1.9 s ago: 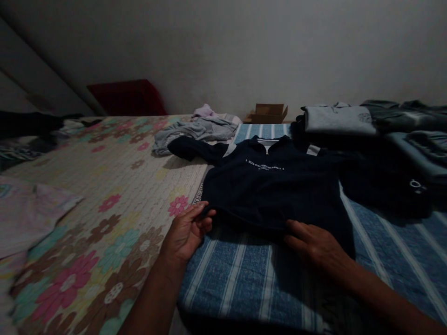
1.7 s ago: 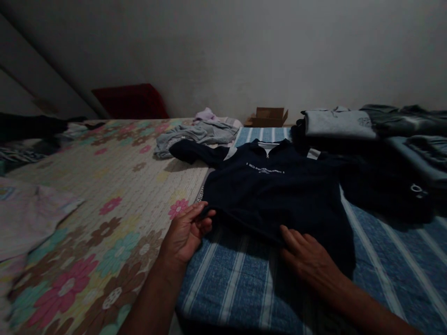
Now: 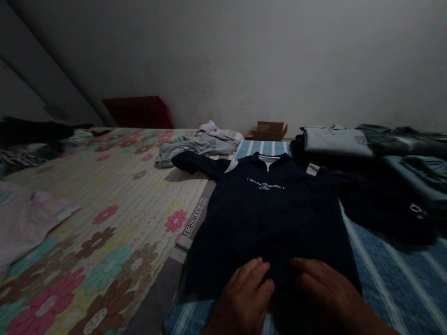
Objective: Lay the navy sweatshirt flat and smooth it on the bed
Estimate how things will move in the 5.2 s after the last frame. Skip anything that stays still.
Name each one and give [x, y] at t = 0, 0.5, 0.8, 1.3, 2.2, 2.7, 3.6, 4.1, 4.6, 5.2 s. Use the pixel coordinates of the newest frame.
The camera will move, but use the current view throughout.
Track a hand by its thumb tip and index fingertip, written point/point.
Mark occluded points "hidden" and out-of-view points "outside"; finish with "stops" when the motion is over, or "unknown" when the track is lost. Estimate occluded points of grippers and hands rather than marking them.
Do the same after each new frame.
left hand: [265, 295]/[276, 289] [263, 289]/[269, 291] [257, 288]/[263, 290] [235, 273]/[243, 282] [229, 281]/[238, 285] [227, 292]/[236, 296] [205, 284]/[224, 270] [188, 283]/[211, 262] [188, 285]/[210, 266] [183, 288]/[211, 271]
right hand: [315, 284]/[299, 290] [316, 277]/[301, 286] [318, 279]/[301, 287] [318, 291]/[297, 290] [356, 328]/[337, 321] outside/[346, 330] outside/[276, 318] [310, 316]/[292, 301] [314, 326]/[303, 334] [306, 306]/[301, 307]

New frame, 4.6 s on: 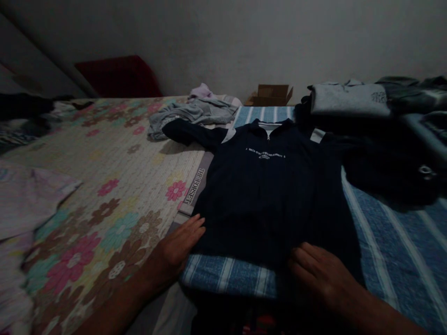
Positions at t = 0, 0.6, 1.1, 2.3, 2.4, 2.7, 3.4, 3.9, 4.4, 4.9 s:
navy sweatshirt: [274, 190] [273, 188] [270, 188] [262, 181] [263, 180] [263, 179] [262, 178] [260, 174] [252, 175] [252, 174]
left hand: [189, 244]/[207, 229] [184, 247]/[209, 233] [259, 184]/[261, 174] [238, 147]/[238, 147] [235, 141]/[237, 140] [231, 134]/[230, 132] [226, 131]/[223, 130] [213, 130]/[211, 132] [212, 151]/[208, 154] [209, 152]/[207, 147]
right hand: [301, 270]/[290, 276] [295, 257]/[290, 258] [299, 180]/[300, 171] [275, 168]/[277, 168] [263, 164]/[264, 162] [239, 162]/[239, 157] [228, 161]/[229, 150] [229, 162]/[229, 152] [226, 126]/[225, 130] [223, 133]/[222, 136]

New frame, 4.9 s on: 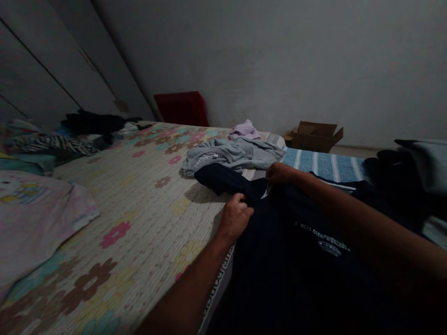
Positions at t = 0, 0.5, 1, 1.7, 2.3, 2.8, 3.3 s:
navy sweatshirt: [318, 272] [319, 277] [333, 304] [350, 334] outside outside outside
left hand: [252, 211]/[250, 203] [258, 214]/[251, 205] [260, 253]/[257, 244] [247, 258]/[249, 249] [247, 258]/[243, 254] [251, 257]/[242, 252] [256, 275]/[252, 266]
right hand: [271, 181]/[269, 183] [268, 180]/[268, 180] [264, 234]/[265, 236] outside outside outside outside

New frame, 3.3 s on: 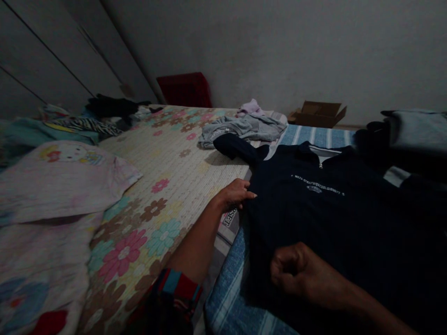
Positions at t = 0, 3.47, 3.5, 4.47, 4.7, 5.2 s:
navy sweatshirt: [318, 225] [336, 233] stops
left hand: [259, 198]/[256, 195] [260, 217]/[253, 216] [261, 220]/[254, 215] [260, 241]/[252, 225] [261, 239]/[251, 225] [265, 251]/[253, 225]

